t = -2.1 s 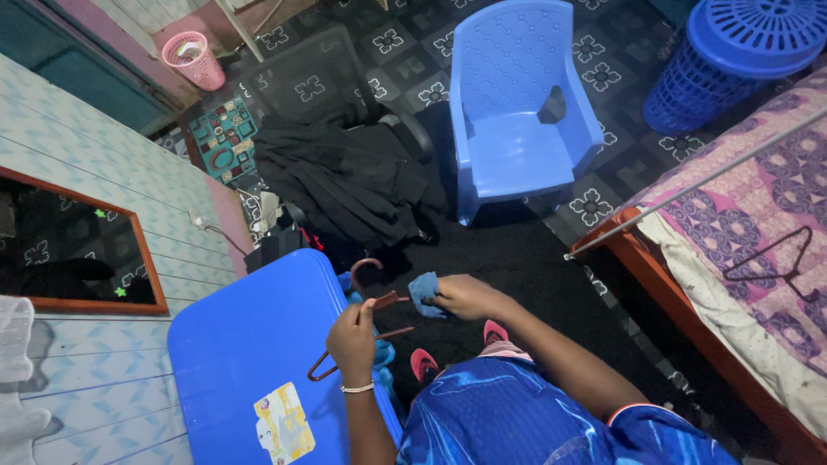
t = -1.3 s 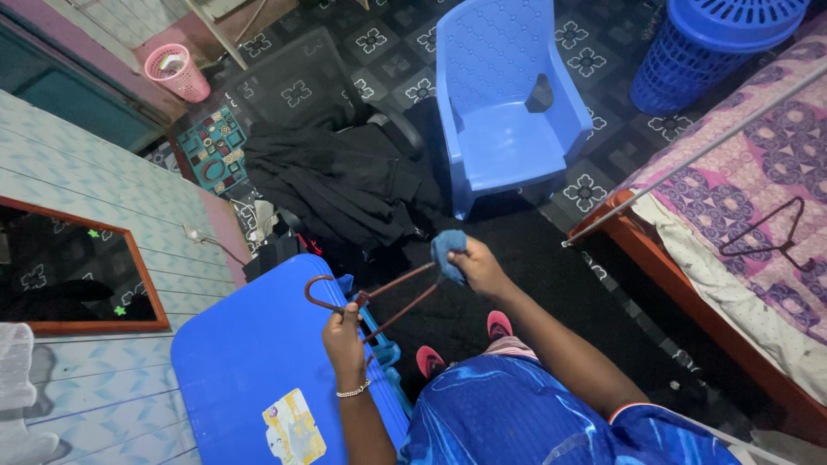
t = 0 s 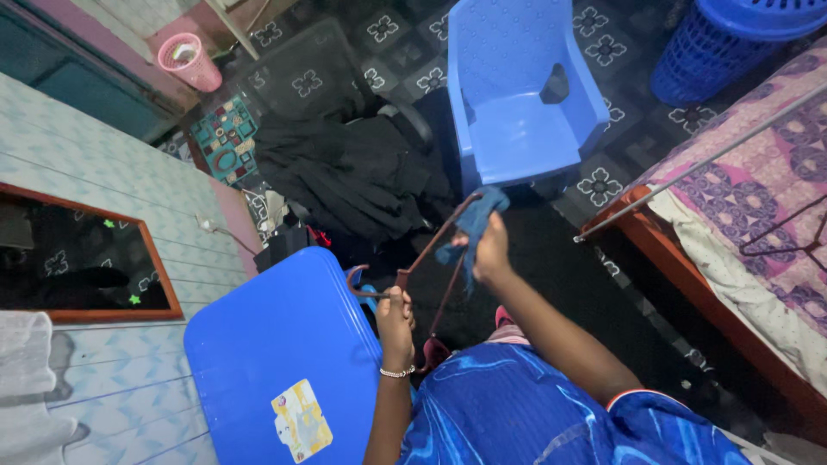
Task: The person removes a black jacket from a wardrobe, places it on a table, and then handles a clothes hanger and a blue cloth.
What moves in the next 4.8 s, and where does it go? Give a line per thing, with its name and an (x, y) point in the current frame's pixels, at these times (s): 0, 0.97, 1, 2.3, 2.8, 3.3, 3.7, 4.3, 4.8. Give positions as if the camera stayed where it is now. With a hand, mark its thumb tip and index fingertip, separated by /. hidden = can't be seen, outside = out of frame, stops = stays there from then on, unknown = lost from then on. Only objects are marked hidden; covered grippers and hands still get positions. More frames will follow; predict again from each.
brown clothes hanger: (424, 287) (399, 291) (399, 291) (385, 330) (408, 327) (363, 315) (368, 308) (363, 301) (395, 319)
blue cloth: (476, 227) (425, 287) (424, 287) (435, 317) (426, 289) (476, 247) (451, 267) (439, 268) (434, 249)
left hand: (394, 290)/(407, 304) (395, 290)/(396, 287) (396, 291)/(399, 291) (300, 317)/(316, 322) (341, 307)/(354, 314) (265, 329)/(283, 338) (300, 303)/(309, 303) (424, 301)/(420, 298) (438, 292)/(446, 299)
right hand: (476, 214)/(469, 214) (429, 298)/(435, 299) (427, 297)/(434, 298) (435, 323)/(439, 327) (424, 276)/(417, 283) (483, 229)/(471, 233) (454, 277)/(444, 275) (440, 276)/(434, 273) (437, 244)/(428, 233)

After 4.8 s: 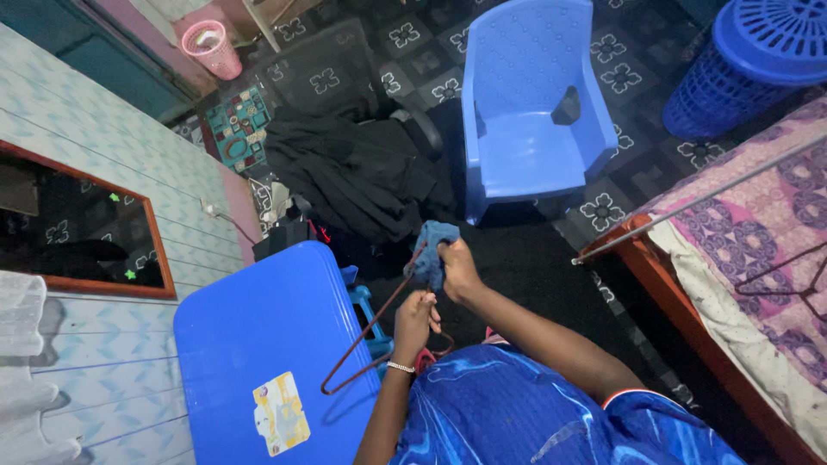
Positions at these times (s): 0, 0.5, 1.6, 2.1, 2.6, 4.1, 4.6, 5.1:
brown clothes hanger: (385, 316) (399, 309) (410, 329) (376, 387) (398, 358) (398, 324) (375, 330) (376, 326)
blue cloth: (430, 252) (442, 255) (434, 322) (407, 378) (426, 351) (448, 327) (447, 324) (443, 319)
left hand: (431, 295)/(438, 302) (445, 286)/(445, 300) (395, 300)/(402, 302) (343, 359)/(344, 365) (361, 366)/(359, 360) (415, 357)/(420, 343) (413, 352)/(416, 344) (408, 344)/(404, 343)
right hand: (435, 247)/(426, 235) (443, 254)/(428, 256) (442, 333)/(435, 332) (435, 387)/(427, 379) (431, 365)/(431, 359) (450, 339)/(437, 325) (444, 319)/(440, 307) (443, 331)/(430, 327)

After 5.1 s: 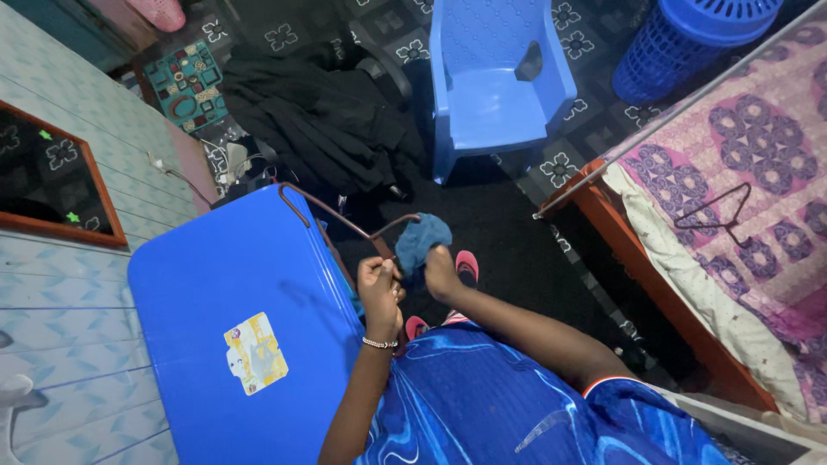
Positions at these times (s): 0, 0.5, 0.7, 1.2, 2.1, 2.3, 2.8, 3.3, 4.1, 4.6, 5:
brown clothes hanger: (355, 248) (383, 233) (395, 221) (392, 280) (396, 281) (399, 279) (395, 270) (385, 279) (391, 247) (350, 249) (257, 376)
blue cloth: (421, 242) (390, 256) (402, 246) (409, 270) (424, 270) (426, 276) (422, 259) (422, 270) (472, 202) (407, 255) (381, 260)
left hand: (389, 262)/(385, 262) (380, 268)/(380, 260) (393, 271)/(391, 265) (392, 279)/(393, 274) (389, 275)/(387, 272) (397, 276)/(396, 272) (385, 261)/(383, 261) (371, 270)/(371, 268) (373, 255)/(378, 253) (344, 272)/(349, 266) (284, 370)/(279, 366)
right hand: (421, 253)/(409, 249) (393, 266)/(386, 247) (400, 254)/(393, 252) (406, 280)/(403, 278) (418, 267)/(419, 279) (429, 266)/(416, 272) (424, 270)/(421, 267) (424, 273)/(423, 269) (463, 193)/(455, 198) (393, 253)/(395, 262) (359, 261)/(357, 268)

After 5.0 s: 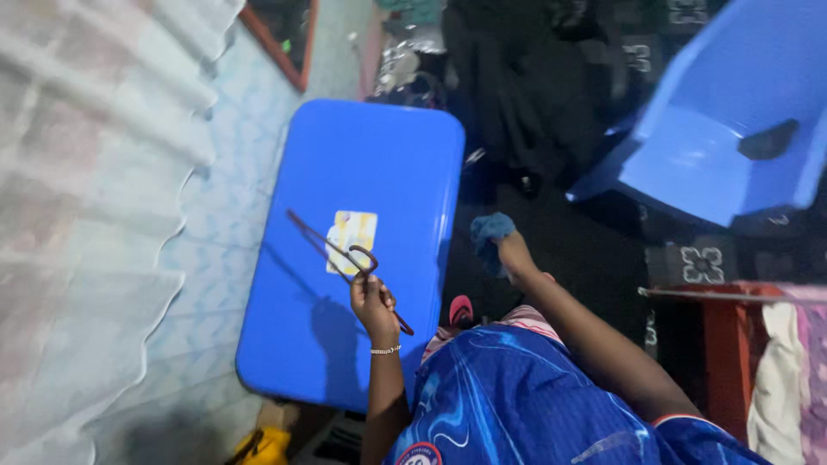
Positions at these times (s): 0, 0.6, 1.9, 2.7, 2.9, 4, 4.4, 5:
brown clothes hanger: (351, 267) (400, 263) (704, 298) outside outside outside hidden hidden
blue cloth: (490, 238) (348, 151) stops
left hand: (373, 278)/(371, 271) (399, 280)/(401, 269) (626, 342)/(638, 326) (692, 387)/(690, 386) (680, 385)/(676, 386) (569, 322)/(571, 317) (452, 313)/(452, 307) (424, 314)/(410, 313)
right hand: (485, 230)/(480, 235) (449, 253)/(441, 235) (613, 350)/(602, 345) outside outside (647, 320)/(640, 314) (520, 284)/(516, 285) (429, 217)/(425, 215)

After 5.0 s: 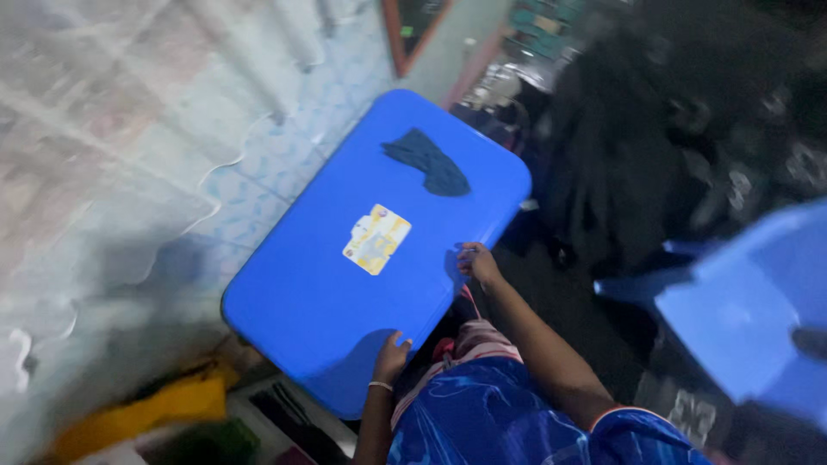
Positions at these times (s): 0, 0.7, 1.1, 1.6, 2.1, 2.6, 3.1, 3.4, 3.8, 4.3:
left hand: (412, 333)/(400, 325) (403, 366)/(403, 360) outside outside outside outside outside outside outside outside
right hand: (461, 249)/(457, 244) (382, 187)/(376, 194) (390, 381)/(391, 401) outside unknown

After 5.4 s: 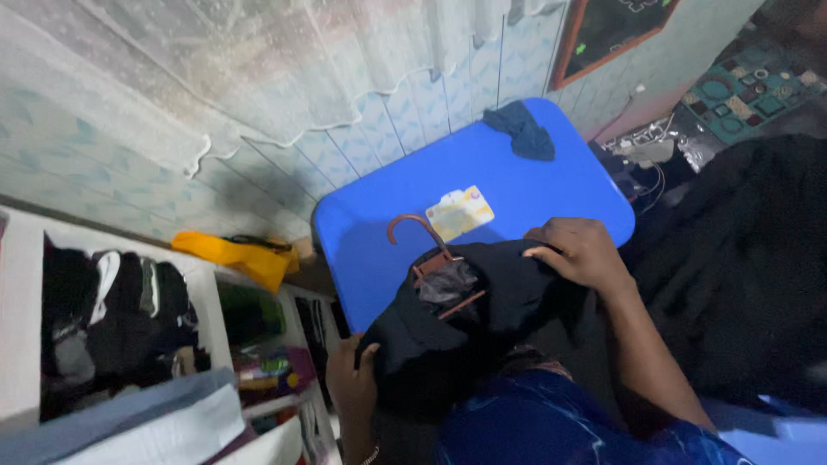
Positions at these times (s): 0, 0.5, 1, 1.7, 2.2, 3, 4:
black jacket: (465, 323) (462, 258) (466, 265) (482, 258) (490, 257) (484, 245) (492, 242)
brown hanger with wide neck: (442, 271) (427, 171) (436, 169) (436, 169) (435, 196) (426, 226) (513, 299)
left hand: (375, 343)/(361, 335) (439, 261)/(426, 245) (468, 270)/(435, 261) (428, 272)/(420, 265) (405, 271)/(397, 251) (433, 245)/(433, 241) (470, 278)/(464, 273)
right hand: (527, 257)/(531, 239) (477, 185)/(473, 172) (465, 257)/(470, 220) (504, 209)/(504, 188) (420, 249)/(420, 236) (423, 224)/(423, 222) (508, 287)/(495, 283)

